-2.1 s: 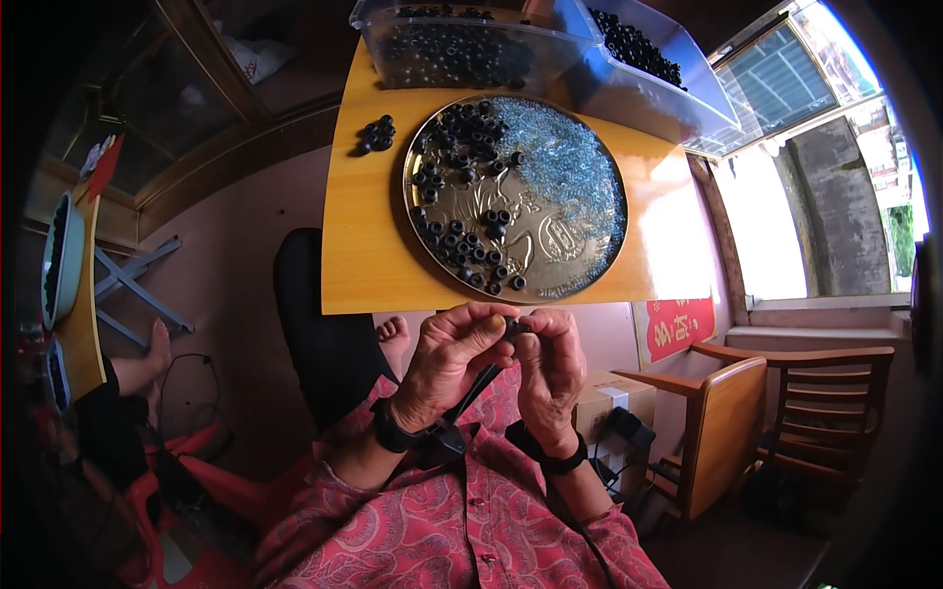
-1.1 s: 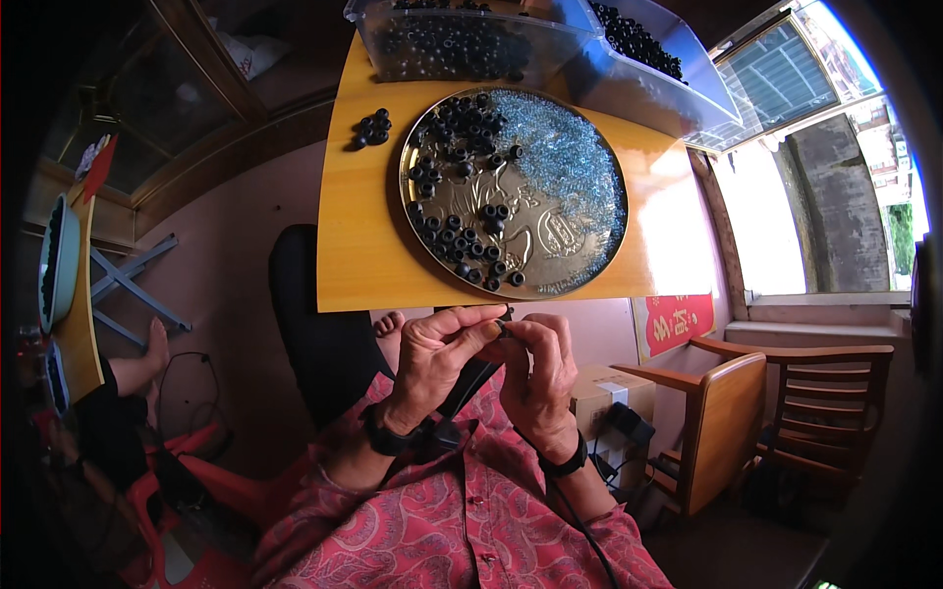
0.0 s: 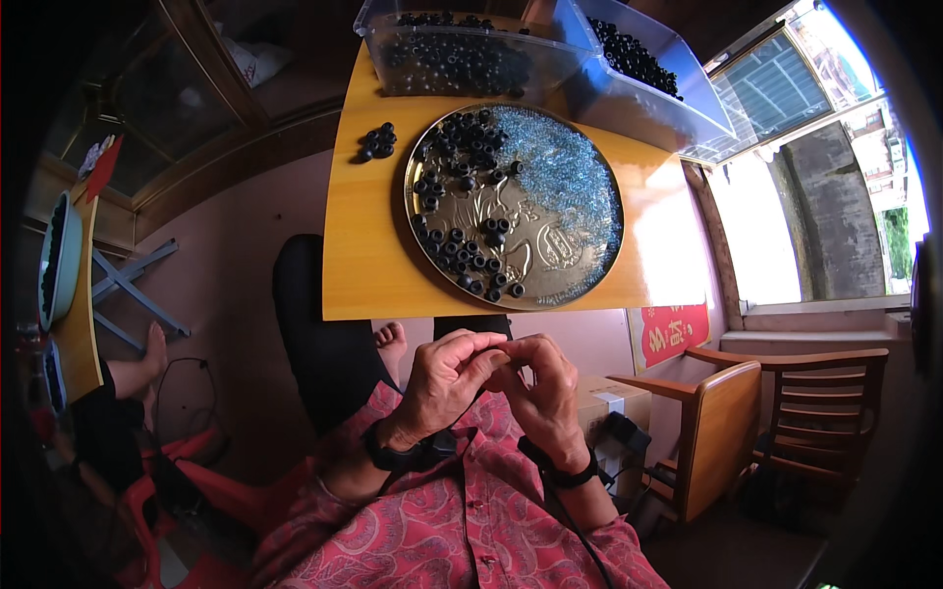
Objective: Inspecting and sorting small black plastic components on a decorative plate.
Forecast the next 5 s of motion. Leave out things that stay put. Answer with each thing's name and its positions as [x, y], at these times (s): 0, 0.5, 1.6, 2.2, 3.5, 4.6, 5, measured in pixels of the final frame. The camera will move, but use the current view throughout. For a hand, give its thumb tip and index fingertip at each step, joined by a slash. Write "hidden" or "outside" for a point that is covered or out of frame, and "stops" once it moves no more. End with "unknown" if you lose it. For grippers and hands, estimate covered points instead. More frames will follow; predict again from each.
small black plastic cap: hidden [468, 339] [489, 349] [496, 322] hidden hidden hidden
left hand: [501, 352]/[503, 337] [460, 330]/[482, 324] [494, 371]/[491, 330] [501, 334]/[503, 305] [411, 215]/[412, 205] [414, 196]/[417, 178] [423, 205]/[418, 193]
right hand: [495, 366]/[510, 349] [508, 352]/[508, 342] [503, 355]/[500, 348] [555, 348]/[550, 345] [590, 327]/[583, 320] [595, 339]/[591, 332] [592, 340]/[590, 332]

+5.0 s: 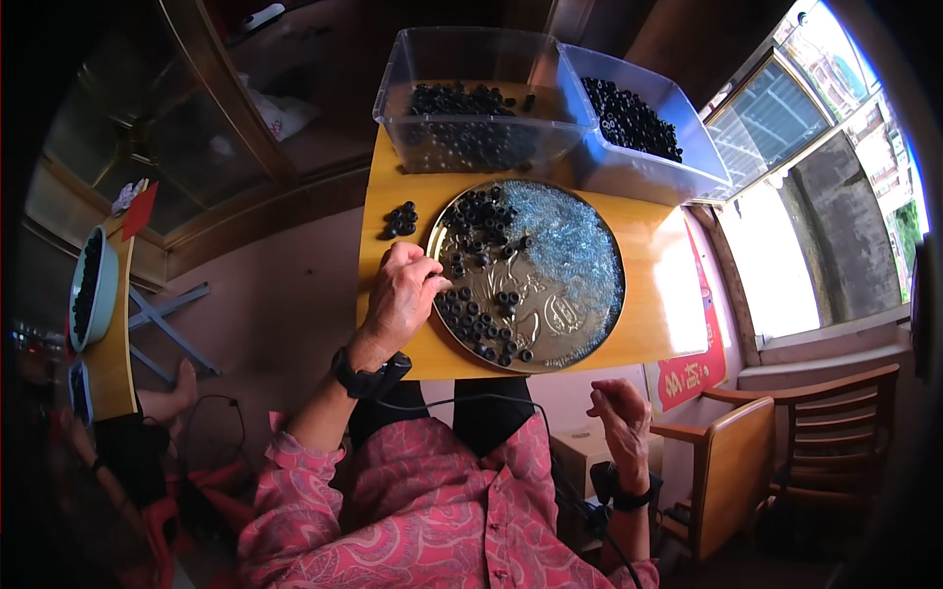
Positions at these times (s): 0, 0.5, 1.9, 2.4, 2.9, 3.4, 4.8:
small black plastic cap: hidden [477, 340] [500, 367] [499, 375] [487, 374] [474, 373] [451, 352]
left hand: [443, 279]/[438, 269] [464, 332]/[478, 326] [484, 359]/[499, 352] [487, 368]/[498, 360] [488, 383]/[498, 379] [461, 364]/[479, 362] [437, 346]/[454, 340]
right hand: [596, 395]/[595, 387] [575, 365]/[577, 362] [522, 384]/[534, 354] [514, 385]/[529, 352] [505, 395]/[516, 356] [494, 376]/[499, 358] [479, 249]/[486, 244]

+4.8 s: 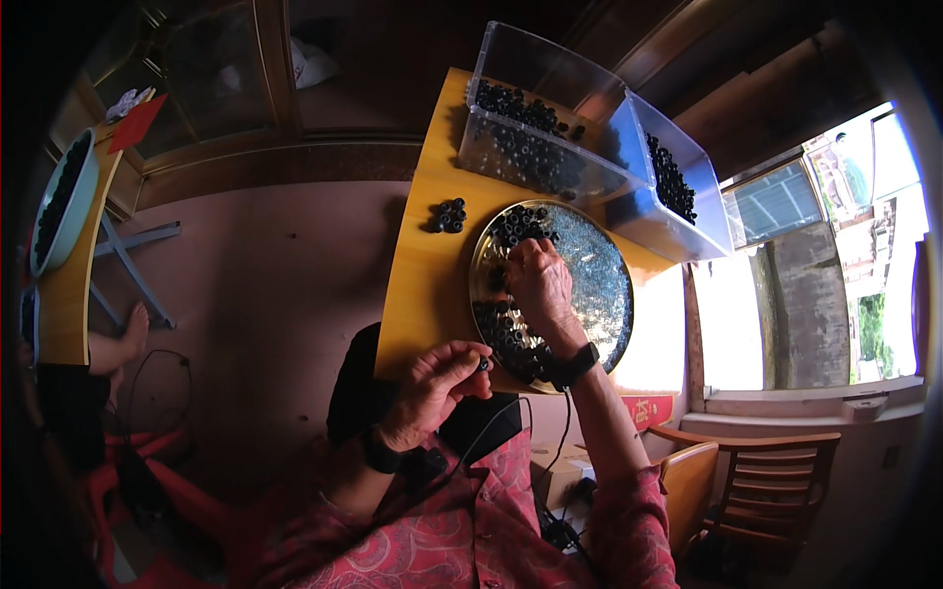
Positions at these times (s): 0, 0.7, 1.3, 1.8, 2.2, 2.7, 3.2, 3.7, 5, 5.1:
small black plastic cap: [483, 364] [472, 358] [568, 456] [540, 416] [532, 400] [529, 400] stops
tiny dark insert piece: hidden hidden hidden [546, 340] [541, 380] [540, 384] [538, 383] [542, 390] [537, 396] [537, 397]
left hand: [472, 355]/[487, 352] [461, 351]/[474, 343] [566, 443]/[587, 422] [528, 404]/[547, 400] [522, 393]/[535, 373] [517, 391]/[531, 373] [517, 390]/[532, 376] stops
right hand: [512, 264]/[519, 260] [510, 274]/[516, 267] [498, 286]/[508, 280] [552, 350]/[550, 333] [547, 389]/[546, 372] [544, 391]/[544, 373] [541, 392]/[542, 376] [543, 397]/[543, 384] [535, 404]/[539, 392] [535, 404]/[539, 392]

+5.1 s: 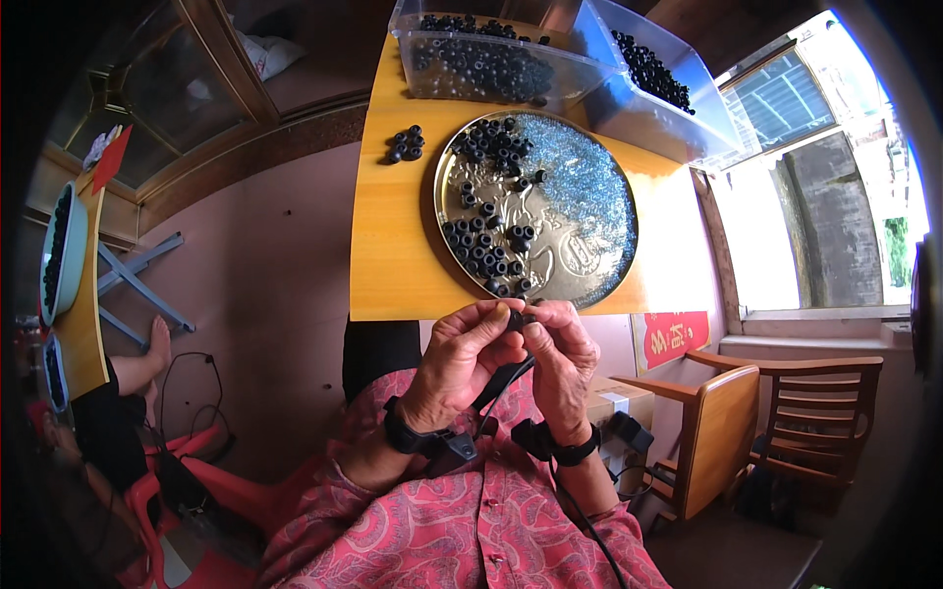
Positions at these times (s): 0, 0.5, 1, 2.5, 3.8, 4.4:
small black plastic cap: [514, 320] [515, 320] [517, 320] [518, 329] hidden [499, 345]
left hand: [496, 310]/[515, 302] [496, 309]/[515, 301] [498, 310]/[516, 302] [502, 323]/[512, 311] [507, 348]/[509, 334] [490, 340]/[510, 330]
right hand: [527, 328]/[528, 313] [528, 328]/[529, 313] [530, 328]/[530, 313] [527, 339]/[532, 325] [512, 363]/[515, 345] [506, 345]/[495, 320]

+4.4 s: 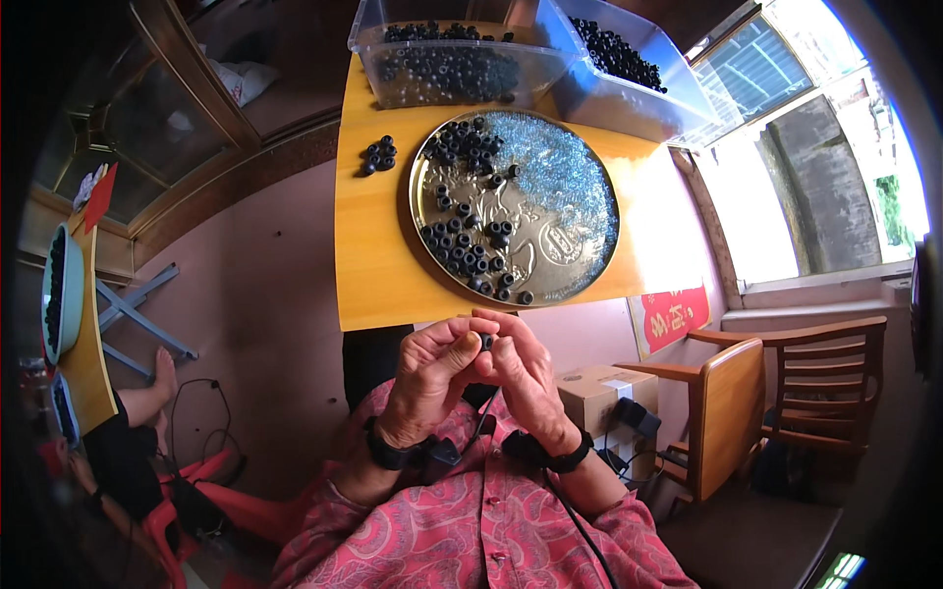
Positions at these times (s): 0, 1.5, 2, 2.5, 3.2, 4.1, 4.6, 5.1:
small black plastic cap: [485, 342] [471, 330] [470, 329] [481, 330] [479, 330] [478, 332] [480, 341] [483, 343]
left hand: [475, 337]/[495, 326] [446, 331]/[476, 307] [458, 341]/[478, 308] [474, 337]/[487, 313] [463, 332]/[481, 312] [451, 332]/[472, 305] [457, 338]/[474, 319] [467, 341]/[487, 320]
right hand: [491, 342]/[480, 318] [467, 369]/[486, 301] [458, 360]/[475, 304] [461, 339]/[466, 305] [482, 338]/[471, 305] [489, 353]/[492, 318] [484, 357]/[493, 331] [488, 354]/[500, 332]

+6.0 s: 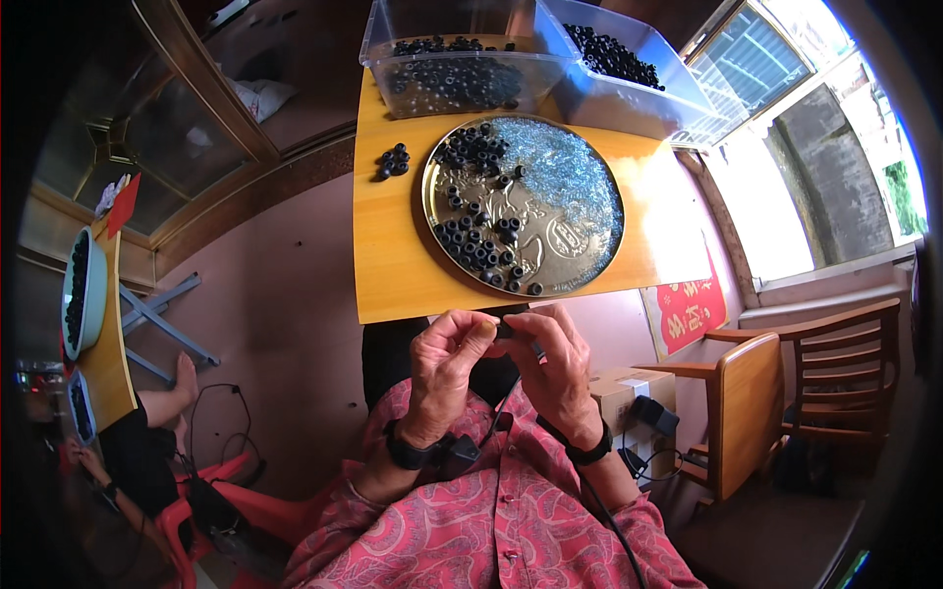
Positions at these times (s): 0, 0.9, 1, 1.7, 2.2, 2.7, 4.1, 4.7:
tiny dark insert piece: hidden hidden hidden hidden hidden hidden [526, 334] [507, 341]
left hand: [487, 322]/[492, 322] [493, 329]/[496, 332] [493, 330]/[496, 332] [492, 328]/[516, 315] [494, 330]/[515, 317] [498, 347]/[507, 324] [491, 325]/[504, 311] [493, 326]/[505, 310]
right hand: [509, 341]/[516, 319] [517, 346]/[524, 323] [517, 346]/[524, 323] [511, 346]/[523, 322] [513, 354]/[522, 336] [514, 359]/[520, 348] [529, 343]/[527, 325] [517, 352]/[518, 333]

